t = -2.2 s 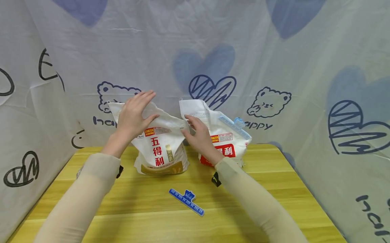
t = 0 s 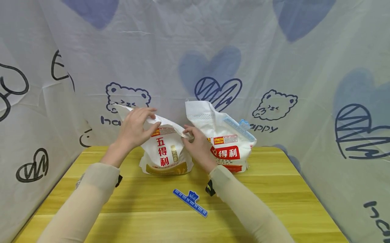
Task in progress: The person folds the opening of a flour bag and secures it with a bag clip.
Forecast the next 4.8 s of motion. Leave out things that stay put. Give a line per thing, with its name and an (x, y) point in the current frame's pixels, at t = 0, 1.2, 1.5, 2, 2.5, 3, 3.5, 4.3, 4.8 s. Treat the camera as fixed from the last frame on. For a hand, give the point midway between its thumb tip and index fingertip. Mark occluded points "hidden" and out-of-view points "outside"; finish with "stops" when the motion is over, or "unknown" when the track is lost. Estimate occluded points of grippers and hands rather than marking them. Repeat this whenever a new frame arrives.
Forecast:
right hand: (183, 135) (182, 131) (183, 131) (183, 130) (183, 131) (185, 133) (187, 140) (189, 160) (190, 171)

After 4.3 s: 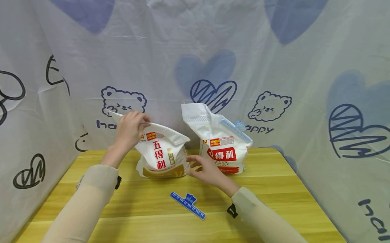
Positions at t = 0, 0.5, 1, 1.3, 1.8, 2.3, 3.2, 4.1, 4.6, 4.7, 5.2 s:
dark blue bag clip: (188, 205) (188, 205) (188, 205) (188, 204) (188, 204) (189, 202) (191, 192) (190, 163) (189, 150) (189, 147) (184, 139)
right hand: (186, 163) (187, 174) (187, 190) (187, 193) (187, 193) (188, 192) (190, 183) (193, 160) (193, 149) (192, 147) (189, 141)

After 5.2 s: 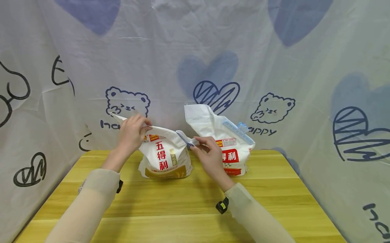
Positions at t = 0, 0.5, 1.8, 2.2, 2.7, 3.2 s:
dark blue bag clip: (186, 140) (183, 135) (172, 131) (168, 132) (166, 132) (164, 131)
right hand: (192, 142) (188, 136) (177, 130) (174, 131) stops

